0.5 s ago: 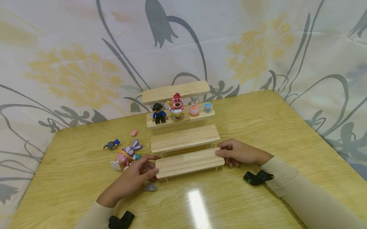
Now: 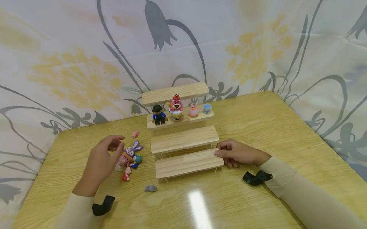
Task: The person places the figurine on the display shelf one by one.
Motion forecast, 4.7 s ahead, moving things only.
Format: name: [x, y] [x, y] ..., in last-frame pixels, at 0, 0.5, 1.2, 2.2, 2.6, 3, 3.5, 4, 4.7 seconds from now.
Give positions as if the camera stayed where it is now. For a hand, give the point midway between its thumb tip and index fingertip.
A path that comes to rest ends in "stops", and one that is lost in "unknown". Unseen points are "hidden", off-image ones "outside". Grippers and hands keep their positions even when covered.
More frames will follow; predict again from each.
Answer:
dark gray and blue figurine: [113, 145] [113, 145] [112, 146] [107, 139] [110, 137] [118, 138] [132, 139] [146, 140] [154, 140]
left hand: [127, 141] [117, 141] [119, 146] [115, 139] [117, 135] [122, 137] [136, 138] [150, 138] [157, 137]

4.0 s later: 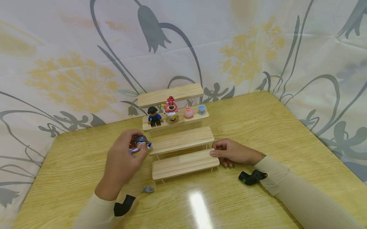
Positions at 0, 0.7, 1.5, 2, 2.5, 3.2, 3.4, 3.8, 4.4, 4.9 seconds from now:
dark gray and blue figurine: [142, 141] [150, 141] [153, 141] stops
left hand: [145, 139] [152, 138] [156, 138] [148, 133] [137, 131] [127, 125] [130, 127] [133, 130] [136, 135] [133, 138]

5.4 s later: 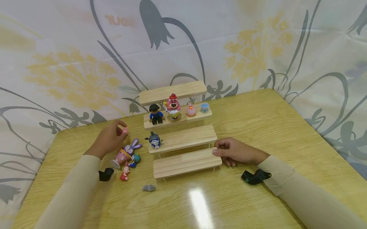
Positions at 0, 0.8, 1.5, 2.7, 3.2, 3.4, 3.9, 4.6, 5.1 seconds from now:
tiny pink figurine: [125, 130] [122, 129] [137, 132] [160, 132] [168, 132] [167, 133] [166, 134] [166, 136] [168, 139]
left hand: [130, 130] [126, 127] [142, 131] [165, 132] [172, 133] [172, 133] [170, 133] [171, 136] [172, 140]

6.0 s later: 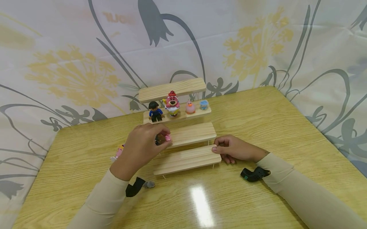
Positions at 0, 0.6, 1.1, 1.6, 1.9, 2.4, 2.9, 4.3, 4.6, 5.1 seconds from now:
purple rabbit figurine: [120, 151] [120, 151] [120, 151] [120, 151] [120, 151] [120, 151] [118, 151] [107, 138] [103, 136] [91, 138]
left hand: [172, 139] [164, 129] [134, 130] [124, 134] [125, 136] [129, 142] [131, 145] [122, 132] [121, 128] [120, 128]

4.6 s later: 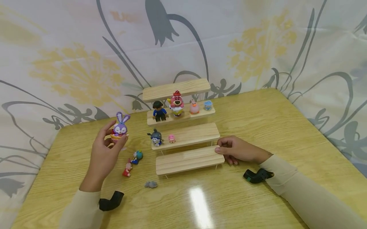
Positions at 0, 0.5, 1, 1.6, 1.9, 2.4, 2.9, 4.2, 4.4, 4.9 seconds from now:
purple rabbit figurine: [119, 133] [117, 131] [121, 134] [141, 129] [153, 129] [183, 126] [200, 128] stops
left hand: [124, 127] [123, 127] [128, 129] [147, 126] [159, 126] [188, 124] [205, 125] [206, 123] [206, 123] [190, 130]

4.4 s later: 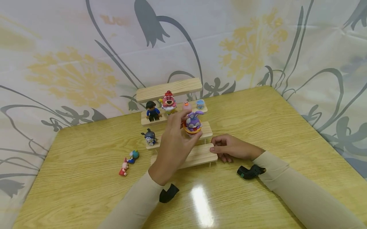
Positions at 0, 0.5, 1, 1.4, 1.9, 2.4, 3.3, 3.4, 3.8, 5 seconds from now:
left hand: [197, 121] [181, 128] [138, 135] [129, 138] [133, 142] [135, 147] [140, 153] [140, 153] [142, 153] [137, 147]

